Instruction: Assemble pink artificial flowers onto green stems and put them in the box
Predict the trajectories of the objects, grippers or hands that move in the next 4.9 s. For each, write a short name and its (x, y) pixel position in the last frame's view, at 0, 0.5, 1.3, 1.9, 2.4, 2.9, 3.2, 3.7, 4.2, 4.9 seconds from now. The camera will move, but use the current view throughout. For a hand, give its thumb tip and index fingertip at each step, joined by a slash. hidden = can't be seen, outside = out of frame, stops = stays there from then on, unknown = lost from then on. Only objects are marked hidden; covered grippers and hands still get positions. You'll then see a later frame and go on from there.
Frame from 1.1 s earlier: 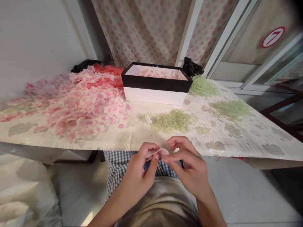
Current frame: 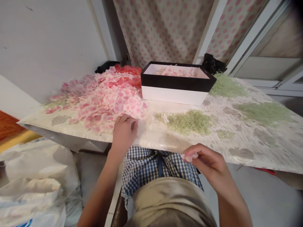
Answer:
green stem with pink blossoms: (163, 118) (163, 118) (163, 118) (164, 120) (178, 134) (179, 169) (187, 175) (187, 178) (192, 181) (193, 185)
pink fabric petal piece: (190, 156) (181, 164) (187, 154) (194, 154) (195, 158) (210, 187) (197, 177) (196, 179) (200, 183) (199, 187)
left hand: (136, 122)/(138, 123) (164, 144)/(165, 150) (168, 140)/(169, 148) (157, 118)/(160, 120) (170, 131)/(171, 132) (182, 161)/(182, 164) (186, 169)/(188, 173) (187, 173)/(188, 176) (190, 176)/(191, 181) (192, 179)/(191, 185)
right hand: (187, 155)/(186, 157) (184, 162)/(182, 164) (187, 155)/(186, 155) (191, 153)/(194, 154) (191, 159)/(196, 158) (203, 181)/(212, 192) (193, 173)/(198, 180) (194, 178)/(197, 183) (195, 176)/(200, 185) (197, 172)/(201, 189)

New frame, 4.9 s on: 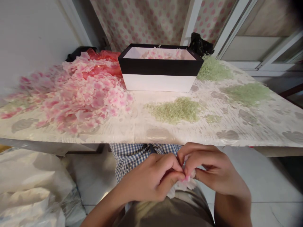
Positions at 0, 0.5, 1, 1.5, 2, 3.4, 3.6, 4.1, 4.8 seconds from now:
green stem with pink blossoms: (181, 180) (174, 162) (158, 110) (134, 113) stops
pink fabric petal piece: (187, 180) (178, 167) hidden hidden hidden hidden hidden hidden hidden
pink fabric petal piece: hidden hidden hidden hidden hidden (178, 149) (180, 148) (188, 143) (171, 157)
left hand: (180, 172)/(180, 179) (161, 151)/(174, 143) (144, 110)/(149, 112) (101, 102)/(109, 99) (93, 85)/(94, 86) (169, 151)/(181, 144) (167, 148)/(180, 144) (128, 110)/(128, 112) (158, 139)/(162, 122)
right hand: (185, 165)/(189, 183) (183, 161)/(182, 172) (197, 118)/(196, 121) (206, 117)/(201, 114) (208, 117)/(203, 114) (176, 153)/(180, 159) (177, 149)/(178, 147) (186, 143)/(183, 144) (175, 152)/(172, 158)

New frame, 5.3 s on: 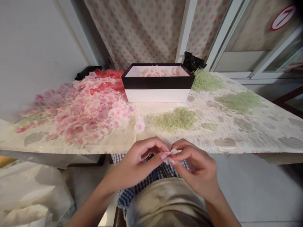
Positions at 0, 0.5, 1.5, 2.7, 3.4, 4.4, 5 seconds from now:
green stem with pink blossoms: (139, 125) (139, 125) (139, 125) (138, 124) (157, 134) (171, 167) (175, 173)
pink fabric petal piece: (172, 161) (176, 163) (175, 163) (179, 157) (182, 172) (180, 183) (181, 188)
left hand: (168, 153)/(170, 157) (169, 165)/(176, 168) (170, 155)/(173, 160) (134, 128)/(135, 130) (158, 139)/(155, 147) (171, 177)/(171, 190) (174, 181)/(179, 194)
right hand: (172, 160)/(173, 164) (174, 161)/(175, 165) (176, 165)/(176, 170) (179, 157)/(176, 158) (179, 169)/(178, 170) (177, 180)/(178, 184) (180, 179)/(184, 188)

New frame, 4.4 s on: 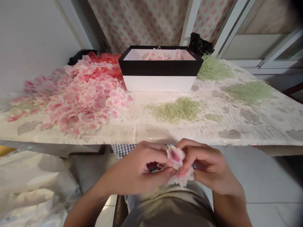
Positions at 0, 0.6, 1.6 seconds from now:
green stem with pink blossoms: (174, 160) (177, 166) (183, 153)
pink fabric petal piece: (183, 177) (183, 181) (175, 163)
left hand: (173, 170)/(173, 183) (176, 174)/(181, 187) (170, 144)/(170, 154)
right hand: (179, 172)/(181, 177) (182, 171)/(187, 181) (185, 159)/(185, 156)

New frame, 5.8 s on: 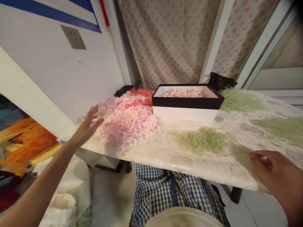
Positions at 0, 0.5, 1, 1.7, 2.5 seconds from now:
left hand: (105, 119)/(99, 108) (131, 137)/(123, 122) (144, 123)/(138, 114) (147, 122)/(143, 118) (146, 120)/(143, 122)
right hand: (252, 156)/(253, 157) (255, 154)/(253, 155) (256, 153)/(252, 155) (254, 152)/(256, 148) (233, 116)/(234, 110)

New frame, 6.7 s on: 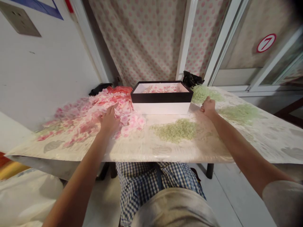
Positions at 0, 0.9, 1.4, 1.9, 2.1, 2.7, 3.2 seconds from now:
left hand: (119, 117)/(117, 104) (121, 112)/(111, 100) (121, 110)/(109, 98) (124, 112)/(111, 98) (120, 110)/(113, 99) (112, 121)/(113, 123) (113, 133)/(110, 136)

